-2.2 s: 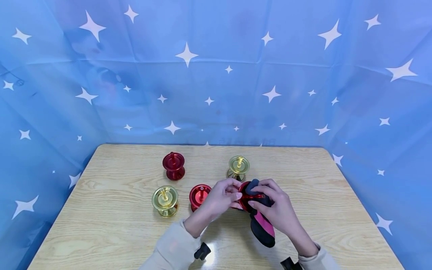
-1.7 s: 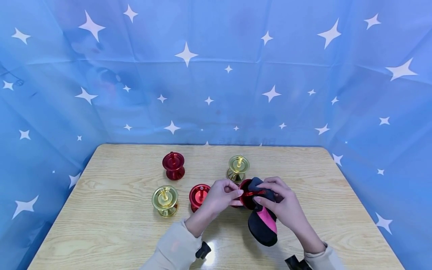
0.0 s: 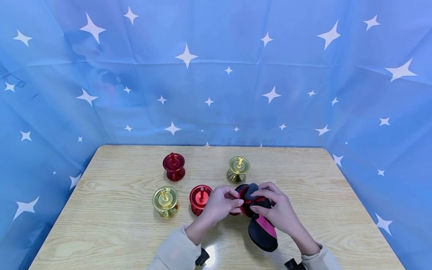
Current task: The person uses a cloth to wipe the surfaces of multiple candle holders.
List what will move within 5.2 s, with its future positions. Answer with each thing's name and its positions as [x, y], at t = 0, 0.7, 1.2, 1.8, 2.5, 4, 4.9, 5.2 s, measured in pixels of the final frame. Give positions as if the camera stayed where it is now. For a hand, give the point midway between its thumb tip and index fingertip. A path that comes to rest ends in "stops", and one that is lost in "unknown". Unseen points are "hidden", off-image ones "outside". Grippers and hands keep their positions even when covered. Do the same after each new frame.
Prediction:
red candle holder: [243, 201] [244, 197] [247, 213] [243, 201] [242, 199] [245, 203] [241, 196] [242, 190]
dark gray and pink cloth: [261, 219] [263, 213] [263, 206] [258, 212] [257, 213] [264, 214] stops
left hand: [248, 200] [244, 193] [248, 203] [245, 199] [244, 194] [245, 199] [239, 192] [240, 187]
right hand: [257, 203] [266, 203] [266, 212] [262, 213] [262, 213] [266, 208] [273, 199] [273, 201]

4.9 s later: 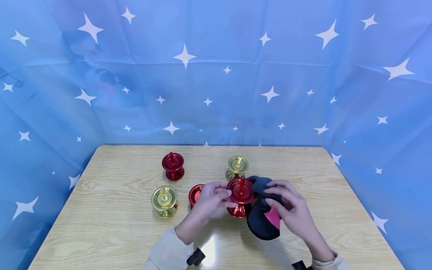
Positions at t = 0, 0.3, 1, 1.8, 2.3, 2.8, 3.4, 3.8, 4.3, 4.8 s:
left hand: [238, 191] [239, 186] [248, 196] [249, 201] [248, 202] [250, 204] [249, 200] [249, 199] [244, 199] [245, 199]
right hand: [272, 198] [272, 200] [269, 196] [265, 200] [264, 203] [252, 205] [267, 202] [259, 202] [264, 205] [257, 207]

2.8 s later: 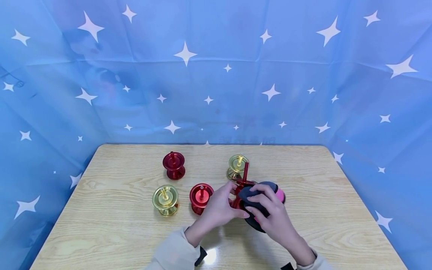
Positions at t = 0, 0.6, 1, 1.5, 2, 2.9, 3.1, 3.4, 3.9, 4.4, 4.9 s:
red candle holder: [240, 189] [249, 194] [243, 194] [245, 192] [241, 192] [240, 199] [239, 199] [231, 179] [206, 157] [203, 165] [204, 164]
dark gray and pink cloth: [259, 203] [258, 213] [256, 209] [258, 210] [256, 208] [258, 214] [257, 213] [257, 209] stops
left hand: [251, 203] [250, 199] [250, 198] [245, 198] [246, 199] [239, 184] [237, 184] [227, 168] [204, 151] [201, 160] [199, 158]
right hand: [253, 204] [269, 201] [261, 201] [265, 204] [258, 206] [263, 208] [261, 208] [268, 204] [278, 202] [275, 204] [274, 204]

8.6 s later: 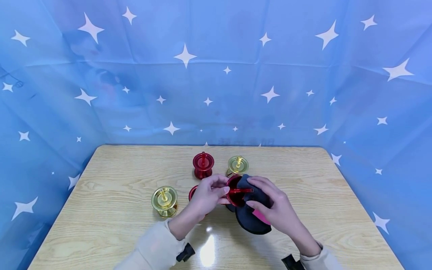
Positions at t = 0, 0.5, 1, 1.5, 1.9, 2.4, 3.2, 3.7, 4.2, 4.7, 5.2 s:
red candle holder: [234, 191] [236, 199] [237, 199] [239, 200] [240, 201] [236, 203] [237, 201] [239, 202] [236, 195] stops
dark gray and pink cloth: [252, 205] [255, 215] [256, 216] [264, 218] [266, 213] [256, 214] [257, 215] [262, 217] [266, 204] [254, 209] [256, 210]
left hand: [236, 186] [241, 193] [243, 192] [243, 197] [240, 196] [242, 193] [244, 195] [243, 199] [233, 192] stops
right hand: [253, 192] [245, 200] [249, 200] [256, 199] [265, 193] [251, 204] [249, 205] [257, 204] [274, 189] [253, 207] [256, 204]

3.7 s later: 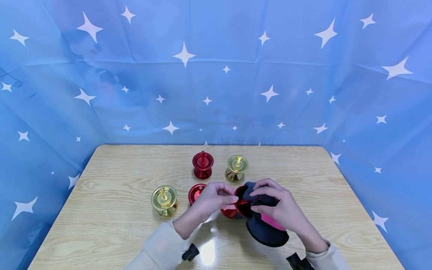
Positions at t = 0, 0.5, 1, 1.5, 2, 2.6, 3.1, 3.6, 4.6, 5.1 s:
red candle holder: [238, 201] [235, 193] [233, 193] [235, 195] [238, 206] [232, 198] [233, 190] [233, 193] [234, 186] [236, 186]
dark gray and pink cloth: [261, 215] [266, 202] [254, 208] [256, 208] [258, 206] [252, 207] stops
left hand: [242, 198] [233, 191] [234, 189] [236, 190] [239, 196] [237, 189] [234, 190] [235, 191] [234, 180] [241, 189]
right hand: [256, 203] [273, 188] [253, 206] [255, 202] [258, 204] [254, 206] [249, 204] [251, 206] [258, 194] [259, 190]

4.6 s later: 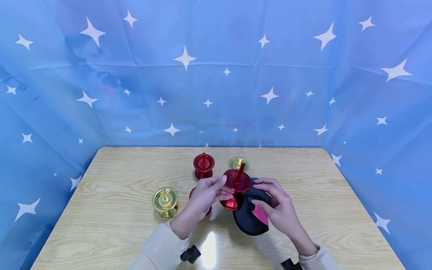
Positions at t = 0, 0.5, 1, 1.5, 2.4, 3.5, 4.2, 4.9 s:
left hand: [235, 181] [242, 191] [243, 197] [244, 199] [242, 198] [241, 196] [237, 197] [236, 194]

